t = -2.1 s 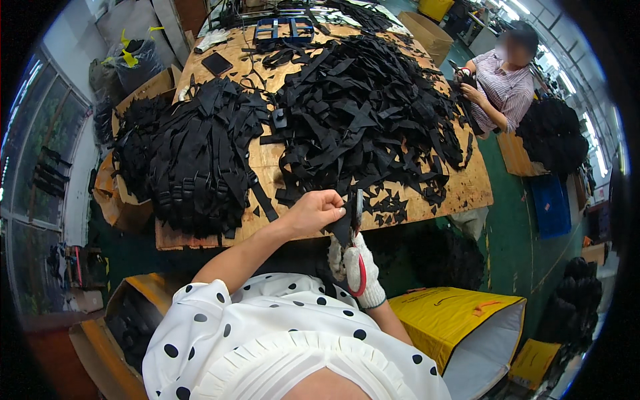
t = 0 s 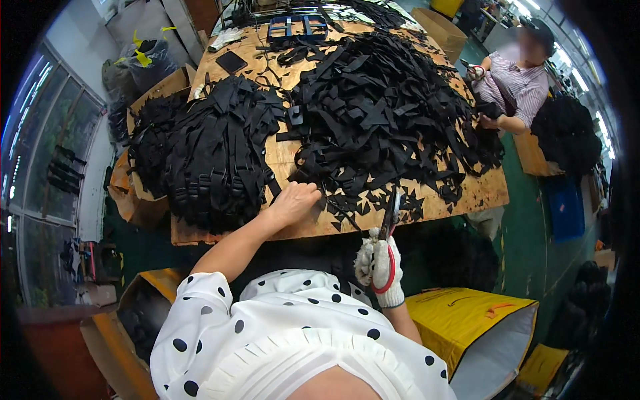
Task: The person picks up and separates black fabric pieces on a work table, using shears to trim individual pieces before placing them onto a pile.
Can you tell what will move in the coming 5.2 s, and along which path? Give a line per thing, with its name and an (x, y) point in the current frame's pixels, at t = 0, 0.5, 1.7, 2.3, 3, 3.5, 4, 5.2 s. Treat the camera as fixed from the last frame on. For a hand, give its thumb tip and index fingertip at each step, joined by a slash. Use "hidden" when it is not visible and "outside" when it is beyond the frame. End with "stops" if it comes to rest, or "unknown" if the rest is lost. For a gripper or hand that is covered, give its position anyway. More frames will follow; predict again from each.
red-handled shears: (387, 235) (383, 234) (392, 214) (400, 214) (377, 233) (365, 238) (362, 238) (384, 234)
black fabric piece with strap: hidden (303, 177) (350, 225) (361, 236) (349, 214) (351, 220) (349, 219) (179, 214)
left hand: (310, 198)/(312, 197) (316, 206)/(323, 192) (342, 224)/(342, 224) (342, 236)/(358, 229) (346, 198)/(344, 205) (347, 203)/(337, 208) (344, 200)/(335, 207) (145, 190)/(163, 194)
right hand: (377, 240)/(373, 232) (373, 239)/(367, 233) (369, 214)/(379, 200) (380, 211)/(385, 197) (363, 236)/(361, 216) (353, 247)/(358, 223) (351, 251)/(351, 231) (378, 236)/(368, 230)

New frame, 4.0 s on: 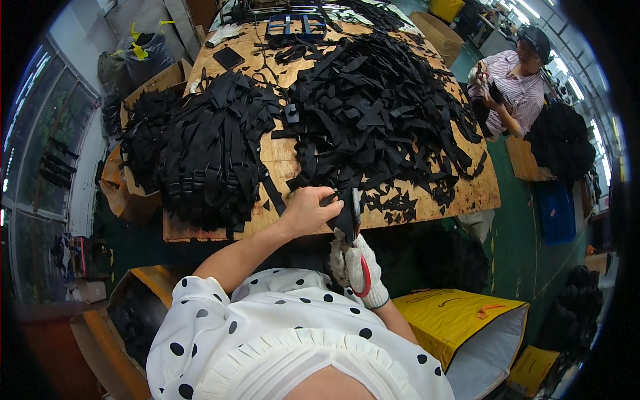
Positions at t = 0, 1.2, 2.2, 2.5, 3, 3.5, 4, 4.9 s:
red-handled shears: (356, 238) (377, 234) (372, 234) (367, 234) (352, 238) stops
black fabric piece with strap: (344, 218) (176, 208) hidden hidden hidden hidden hidden hidden
black fabric piece with strap: hidden hidden (294, 163) (295, 166) (339, 217) (340, 221) (339, 223) (329, 227)
left hand: (339, 200)/(329, 206) (143, 183)/(160, 187) (305, 183)/(292, 172) (311, 173)/(304, 172) (334, 202)/(329, 204) (334, 205)/(329, 208) (333, 211)/(325, 213) (340, 213)/(335, 216)
right hand: (345, 251)/(345, 230) (371, 236)/(362, 229) (362, 239)/(358, 232) (359, 238)/(354, 228) (339, 247)/(345, 223) (341, 249)/(339, 231) (344, 244)/(337, 230) (332, 245)/(345, 222)

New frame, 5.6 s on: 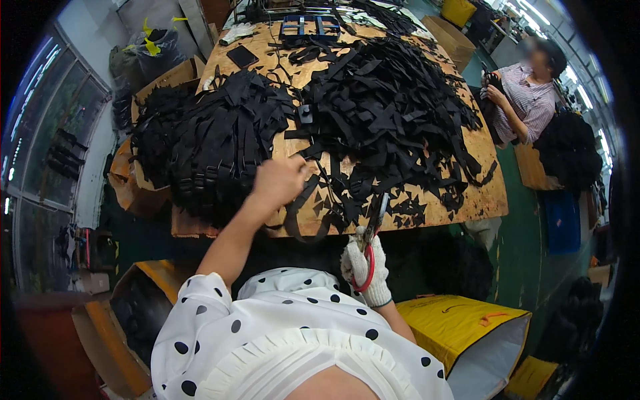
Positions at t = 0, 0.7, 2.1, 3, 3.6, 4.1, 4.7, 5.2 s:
red-handled shears: (369, 238) (368, 239) (364, 240) (364, 240) (363, 239) (370, 237) (386, 241) (394, 247)
black fabric piece with strap: hidden hidden (352, 217) (352, 224) (351, 223) (347, 230) (196, 138) hidden
left hand: (307, 168)/(299, 166) (311, 187)/(301, 175) (351, 200)/(345, 202) (351, 207)/(342, 207) (348, 209)/(340, 210) (353, 218)/(349, 220) (142, 109)/(163, 107) (345, 141)/(350, 147)
right hand: (349, 246)/(358, 231) (349, 246)/(356, 236) (352, 250)/(356, 226) (352, 249)/(352, 227) (356, 244)/(351, 236) (346, 245)/(361, 222) (365, 246)/(373, 231) (373, 250)/(380, 237)

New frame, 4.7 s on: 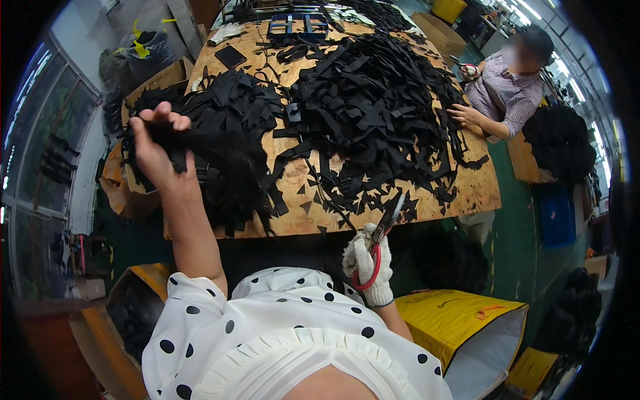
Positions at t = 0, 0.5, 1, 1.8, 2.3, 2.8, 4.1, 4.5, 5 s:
red-handled shears: (378, 237) (386, 244) (394, 251) (390, 266) (387, 270) (386, 257) (370, 253) (372, 247) (377, 248)
black fabric piece with strap: hidden hidden (364, 128) (326, 147) (309, 172) (340, 182) (361, 224) (362, 230) (366, 235)
left hand: (128, 112)/(149, 110) (334, 137)/(338, 143) (369, 133)/(362, 122) (325, 144)/(318, 148) (303, 166)/(311, 155) (330, 179)/(332, 171) (359, 209)/(354, 209) (360, 213)/(355, 212) (366, 221)/(360, 221)
right hand: (357, 243)/(365, 228) (365, 247)/(372, 233) (375, 251)/(381, 241) (372, 264)/(381, 253) (371, 266)/(378, 258) (365, 257)/(373, 245) (352, 259)/(360, 244) (356, 254)/(363, 234) (364, 255)/(363, 240)

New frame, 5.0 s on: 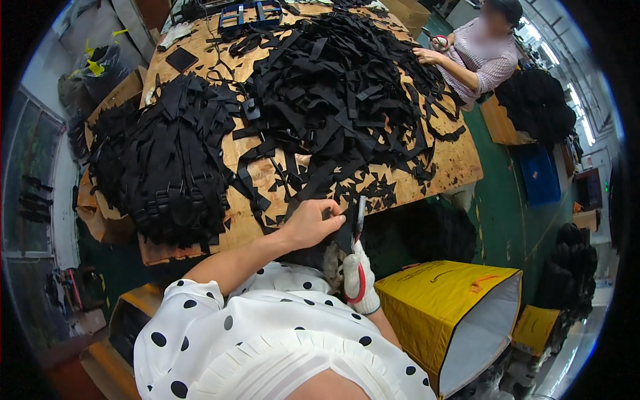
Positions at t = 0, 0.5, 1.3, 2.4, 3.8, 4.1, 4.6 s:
red-handled shears: (357, 243) (356, 243) (374, 240) (366, 251) (362, 236) stops
black fabric piece with strap: hidden hidden hidden (349, 108) (358, 209) (356, 212) (354, 215)
left hand: (341, 217)/(335, 217) (341, 217)/(336, 218) (341, 220)/(338, 216) (348, 110)/(337, 107) (350, 198)/(344, 199) (349, 201)/(342, 202) (345, 206)/(337, 207)
right hand: (345, 253)/(341, 235) (348, 250)/(339, 236) (345, 245)/(361, 223) (345, 253)/(350, 241) (349, 241)/(357, 218) (350, 240)/(350, 218) (352, 241)/(350, 223)

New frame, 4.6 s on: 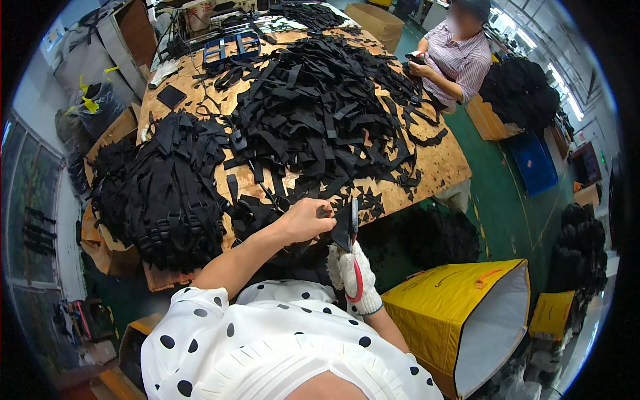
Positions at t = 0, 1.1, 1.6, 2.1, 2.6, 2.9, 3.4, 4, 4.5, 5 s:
red-handled shears: (353, 245) (354, 242) (362, 255) (363, 255) (365, 245) (359, 245) (355, 247) (355, 247) (360, 244) (363, 250)
black fabric piece with strap: hidden hidden hidden (313, 122) (325, 187) (340, 220) (344, 227) (343, 232) (337, 227) (135, 155)
left hand: (332, 221)/(325, 222) (324, 194)/(322, 203) (312, 111)/(308, 110) (308, 125)/(306, 124) (326, 182)/(321, 176) (340, 205)/(335, 206) (341, 210)/(336, 210) (342, 216)/(337, 217) (335, 212)/(336, 210) (109, 142)/(109, 126)
right hand: (342, 252)/(340, 237) (330, 249)/(341, 233) (341, 259)/(350, 247) (342, 261)/(350, 248) (350, 252)/(351, 235) (347, 253)/(351, 233) (337, 254)/(346, 233) (342, 256)/(346, 234) (354, 250)/(342, 244) (357, 252)/(347, 249)

